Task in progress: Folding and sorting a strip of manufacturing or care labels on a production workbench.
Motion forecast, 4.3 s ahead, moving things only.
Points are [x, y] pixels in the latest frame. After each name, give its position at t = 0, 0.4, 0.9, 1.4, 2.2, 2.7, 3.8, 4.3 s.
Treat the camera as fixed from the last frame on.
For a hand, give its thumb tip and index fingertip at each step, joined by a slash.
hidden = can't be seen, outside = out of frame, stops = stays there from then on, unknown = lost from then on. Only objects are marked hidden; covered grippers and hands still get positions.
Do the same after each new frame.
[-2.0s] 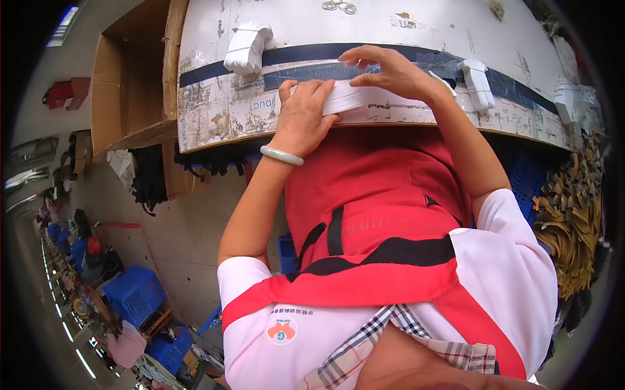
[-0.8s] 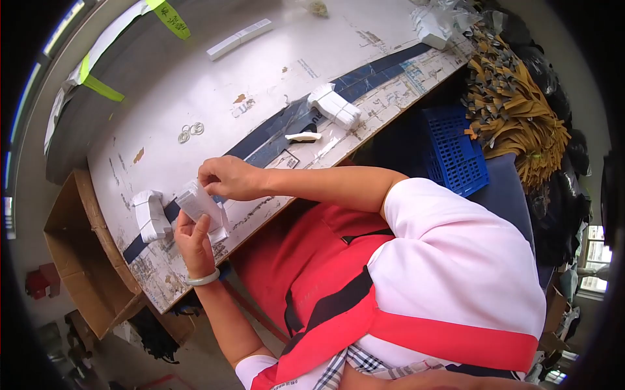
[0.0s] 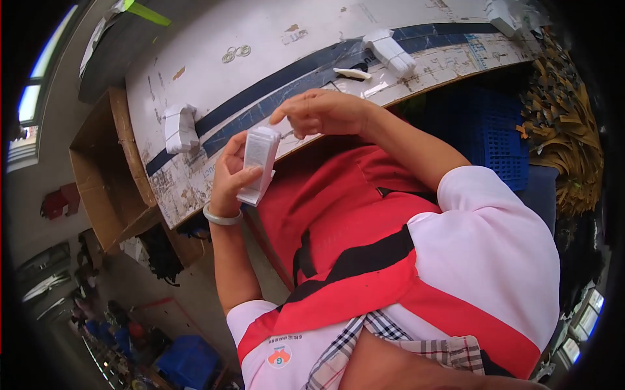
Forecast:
thick bundle of folded white labels: [258, 164] [264, 155] [259, 144] [274, 98] [153, 123] [167, 122] [163, 127] [163, 127]
rubber band: [280, 133] [259, 150] [257, 145] [260, 101] [150, 121] [164, 115] stops
stack of long flat care labels: outside outside outside outside outside outside outside [247, 72]
left hand: [261, 170]/[259, 134] [273, 159]/[255, 134] [261, 161]/[246, 137] [244, 155]/[236, 145] [167, 124]/[148, 126] [178, 121]/[153, 126] [239, 162]/[233, 153] [250, 84]/[260, 75]
right hand: [288, 108]/[274, 126] [287, 156]/[275, 152] [272, 151]/[246, 126] [281, 116]/[279, 87] [265, 149]/[258, 143] [265, 156]/[261, 153] outside [260, 77]/[259, 74]

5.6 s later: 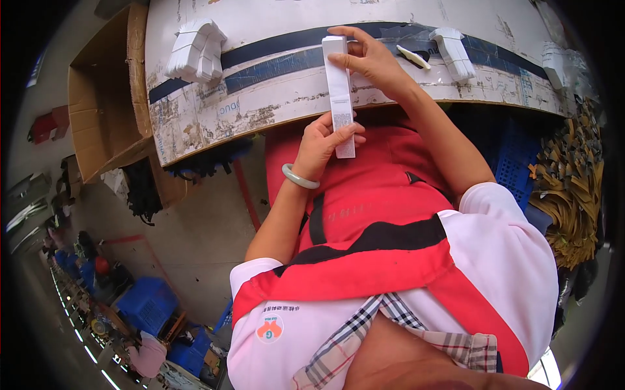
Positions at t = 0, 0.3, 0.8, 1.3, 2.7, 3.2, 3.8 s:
stack of long flat care labels: [340, 96] [344, 74] [337, 66] stops
left hand: [352, 125]/[354, 118] [354, 114]/[359, 116] [323, 113]/[328, 111] [313, 92]/[314, 84] [324, 97]/[327, 90] stops
right hand: [331, 60]/[330, 34] [340, 37]/[345, 8] [367, 146]/[361, 144] [358, 121]/[350, 120] [419, 62]/[419, 53] [419, 63]/[406, 54] [406, 56]/[409, 51]

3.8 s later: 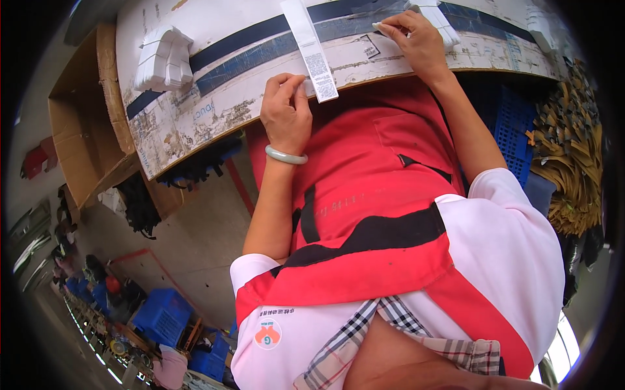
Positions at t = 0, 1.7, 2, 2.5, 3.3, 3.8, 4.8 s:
small bunch of folded care labels: hidden [304, 104] [301, 103] [302, 107] [278, 87] [280, 92] [272, 80]
left hand: [300, 86]/[302, 80] [313, 95]/[327, 99] [312, 97]/[324, 95] [311, 100]/[326, 99] [291, 76]/[287, 69] [295, 87]/[295, 82] [294, 68]/[286, 57]
right hand: [382, 29]/[385, 24] [310, 90]/[304, 83] [309, 96]/[305, 89] [315, 49]/[310, 39] [312, 65]/[302, 57] [309, 78]/[307, 76] [312, 49]/[313, 48]

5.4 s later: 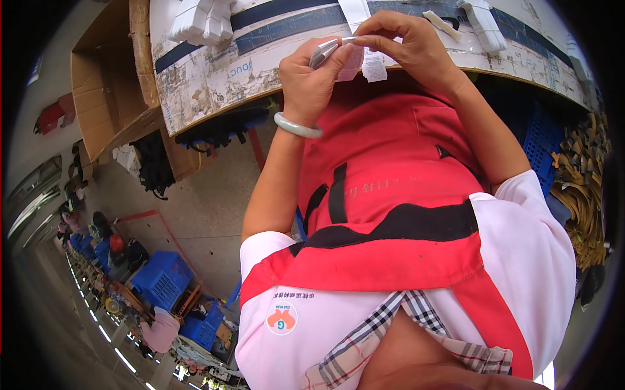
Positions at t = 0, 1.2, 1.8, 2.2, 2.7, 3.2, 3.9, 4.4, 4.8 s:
small bunch of folded care labels: [324, 53] [345, 99] [344, 100] [345, 104] [350, 101] [345, 104] [326, 96] [321, 79] [324, 73]
left hand: [346, 50]/[342, 42] [362, 98]/[364, 100] [361, 102]/[364, 102] [359, 105]/[364, 105] [362, 103]/[368, 112] [359, 100]/[370, 110] [339, 85]/[352, 91] [340, 72]/[342, 67] [345, 71]/[340, 61]
right hand: [364, 43]/[360, 37] [361, 92]/[362, 84] [359, 94]/[360, 87] [358, 95]/[359, 86] [362, 99]/[365, 93] [366, 72]/[365, 68] [436, 19]/[439, 12] [362, 33]/[359, 27] [362, 61]/[358, 53]

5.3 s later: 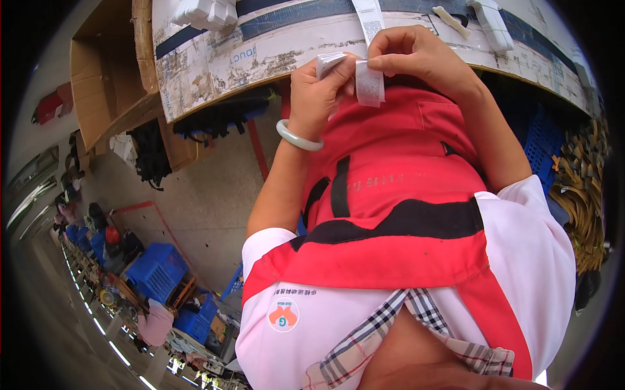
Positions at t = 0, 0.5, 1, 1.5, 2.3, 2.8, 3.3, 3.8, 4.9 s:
small bunch of folded care labels: [329, 65] [333, 67] [321, 54] [335, 56] [328, 53] [330, 64] [326, 66] [343, 81] [341, 74]
left hand: [350, 62]/[353, 63] [342, 54]/[358, 61] [347, 48]/[340, 39] [357, 53]/[357, 56] [353, 50]/[348, 41] [353, 60]/[350, 50] [348, 60]/[355, 63] [362, 78]/[364, 81] [358, 73]/[371, 81]
right hand: [375, 67]/[375, 69] [368, 14]/[367, 6] [367, 35]/[358, 29] [374, 12]/[372, 5] [368, 46]/[362, 40] [368, 55]/[365, 53] [372, 73]/[374, 75] [365, 72]/[363, 70] [369, 14]/[370, 7]

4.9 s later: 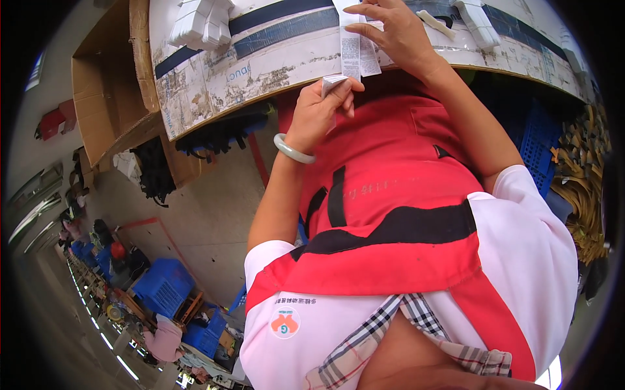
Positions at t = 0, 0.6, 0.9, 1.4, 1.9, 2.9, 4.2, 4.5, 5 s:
small bunch of folded care labels: [333, 86] [323, 61] [318, 64] [319, 72] [335, 88] [313, 57] [319, 69] [340, 95] [332, 79]
left hand: [349, 84]/[362, 91] [339, 55]/[338, 50] [343, 62]/[336, 49] [345, 70]/[340, 61] [334, 65]/[360, 78] [335, 49]/[333, 43] [339, 65]/[342, 63] [330, 67]/[365, 81] [346, 70]/[357, 75]
right hand: [356, 26]/[357, 18] [360, 28]/[363, 24] [359, 52]/[357, 44] [360, 63]/[354, 55] [355, 72]/[354, 74] [357, 24]/[362, 19] [356, 65]/[355, 66] [349, 70]/[347, 73] [360, 17]/[363, 14]

